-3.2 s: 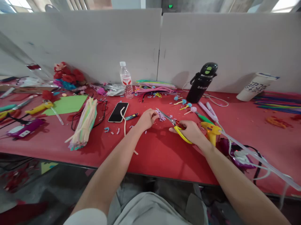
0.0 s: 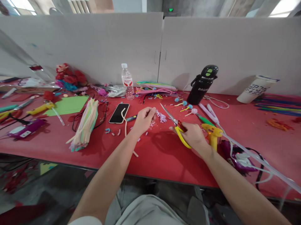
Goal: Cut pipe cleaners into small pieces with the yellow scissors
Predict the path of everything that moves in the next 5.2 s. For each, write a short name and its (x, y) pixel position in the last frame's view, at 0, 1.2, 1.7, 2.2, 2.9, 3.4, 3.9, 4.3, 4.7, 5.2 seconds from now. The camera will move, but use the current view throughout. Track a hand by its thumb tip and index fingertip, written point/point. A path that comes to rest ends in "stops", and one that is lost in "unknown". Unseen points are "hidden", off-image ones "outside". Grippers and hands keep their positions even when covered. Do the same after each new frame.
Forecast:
right hand: (173, 129)/(186, 133) (171, 133)/(184, 135) (172, 133)/(184, 135) (171, 133)/(184, 136) stops

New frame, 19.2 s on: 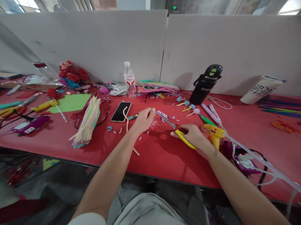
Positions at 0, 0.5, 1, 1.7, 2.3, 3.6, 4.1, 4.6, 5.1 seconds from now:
short pink pipe cleaner piece: (155, 111) (154, 111) (150, 116) hidden hidden hidden hidden hidden hidden
left hand: (155, 109)/(152, 119) (154, 109)/(150, 118) (150, 113)/(145, 119) (146, 117)/(138, 122) unknown

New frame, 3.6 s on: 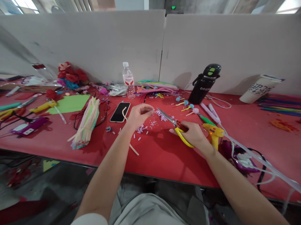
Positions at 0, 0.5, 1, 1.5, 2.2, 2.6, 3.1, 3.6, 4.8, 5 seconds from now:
left hand: (154, 112)/(153, 110) (153, 110)/(151, 115) (153, 110)/(153, 114) (155, 110)/(153, 116) stops

